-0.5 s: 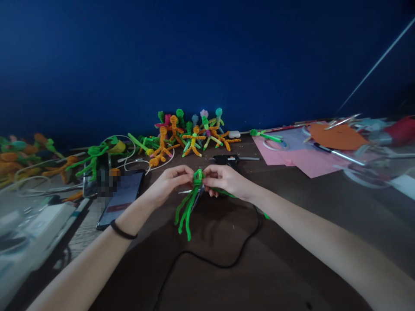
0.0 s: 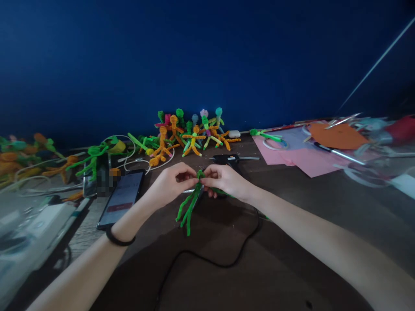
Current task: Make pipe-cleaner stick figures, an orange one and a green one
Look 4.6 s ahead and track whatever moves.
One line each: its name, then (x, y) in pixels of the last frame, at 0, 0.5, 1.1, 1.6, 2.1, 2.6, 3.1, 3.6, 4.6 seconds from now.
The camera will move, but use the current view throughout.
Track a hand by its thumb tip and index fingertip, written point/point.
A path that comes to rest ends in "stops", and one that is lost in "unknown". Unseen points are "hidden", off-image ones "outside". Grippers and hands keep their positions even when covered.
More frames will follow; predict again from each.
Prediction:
green pipe-cleaner figure: (198, 187) (198, 186) (200, 186) (186, 171) (183, 171) (181, 170) (186, 174) (186, 174) (189, 178)
black hot glue gun: (226, 159) (226, 159) (226, 159) (225, 160) (220, 153) (222, 156) (220, 164) stops
left hand: (199, 181)/(196, 180) (196, 178)/(192, 180) (198, 181)/(194, 180) (180, 166)/(176, 168) unknown
right hand: (198, 183)/(204, 181) (203, 183)/(200, 179) (203, 180)/(201, 178) (224, 162)/(235, 166) (222, 158)/(221, 160) (225, 169)/(217, 169) (212, 168)/(212, 176) (211, 169)/(211, 177) (212, 168)/(217, 178)

